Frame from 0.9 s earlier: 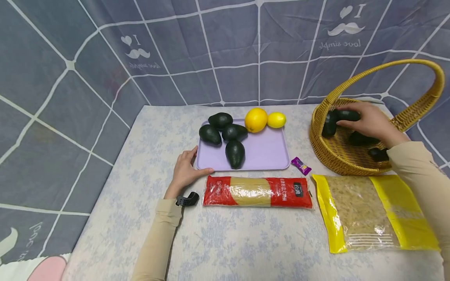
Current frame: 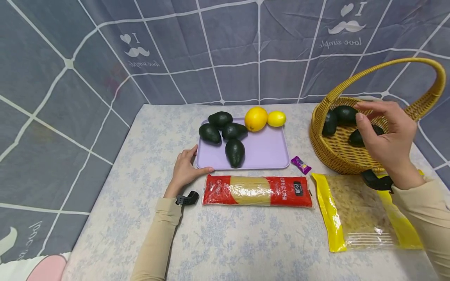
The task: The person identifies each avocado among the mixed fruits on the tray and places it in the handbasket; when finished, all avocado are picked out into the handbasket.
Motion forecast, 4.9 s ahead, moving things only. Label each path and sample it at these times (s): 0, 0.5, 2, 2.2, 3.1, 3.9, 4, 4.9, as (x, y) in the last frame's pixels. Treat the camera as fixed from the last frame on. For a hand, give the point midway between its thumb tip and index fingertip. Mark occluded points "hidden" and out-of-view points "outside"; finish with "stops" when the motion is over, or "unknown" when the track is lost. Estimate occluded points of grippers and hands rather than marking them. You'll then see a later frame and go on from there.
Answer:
dark green avocado: (236, 153) (236, 153) (236, 153) (236, 153) (235, 153) (240, 153) (241, 153) (247, 145)
right hand: (358, 108) (304, 121) (230, 141) (229, 143) (225, 147) (232, 147) (233, 147) (242, 139)

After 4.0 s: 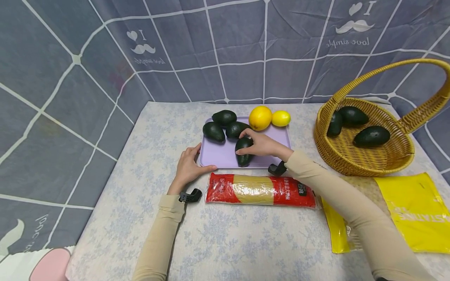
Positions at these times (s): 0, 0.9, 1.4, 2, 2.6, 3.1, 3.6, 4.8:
dark green avocado: (244, 151) (251, 144) (263, 128) (312, 106) (380, 105) (378, 105) (365, 111) (353, 125)
right hand: (237, 146) (246, 137) (260, 121) (313, 99) (389, 98) (380, 98) (363, 107) (350, 123)

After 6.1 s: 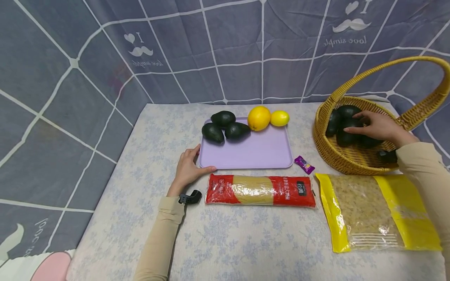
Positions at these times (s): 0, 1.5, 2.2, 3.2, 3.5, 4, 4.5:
right hand: (349, 123) (370, 101) (286, 114) (240, 117) (237, 120) (229, 127) (228, 130)

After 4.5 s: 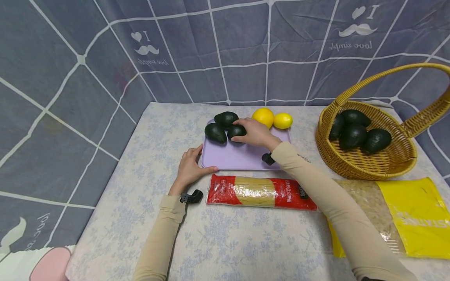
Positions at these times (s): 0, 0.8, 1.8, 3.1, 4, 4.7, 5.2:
dark green avocado: (238, 133) (240, 138) (248, 149) (282, 120) (368, 117) (377, 128) (372, 139)
right hand: (231, 131) (232, 138) (242, 147) (275, 112) (365, 108) (376, 123) (373, 134)

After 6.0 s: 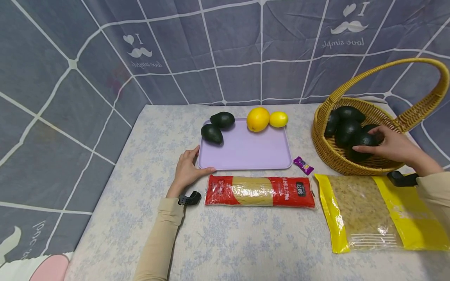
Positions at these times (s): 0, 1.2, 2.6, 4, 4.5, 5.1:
right hand: (362, 141) (371, 139) (365, 140) (290, 132) (247, 120) (216, 121)

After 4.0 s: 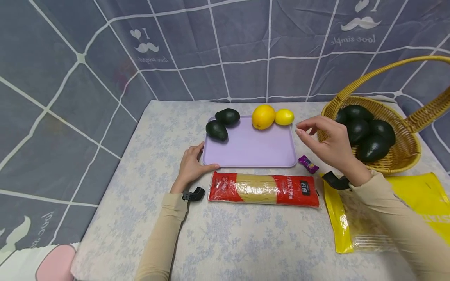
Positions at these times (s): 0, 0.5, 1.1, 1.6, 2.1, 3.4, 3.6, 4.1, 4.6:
dark green avocado: (217, 131) (217, 131) (217, 131) (217, 130) (217, 130) (222, 139) (226, 141) (235, 138) (246, 127)
right hand: (296, 130) (253, 118) (221, 118) (211, 123) (209, 128) (214, 140) (218, 141) (226, 138) (241, 121)

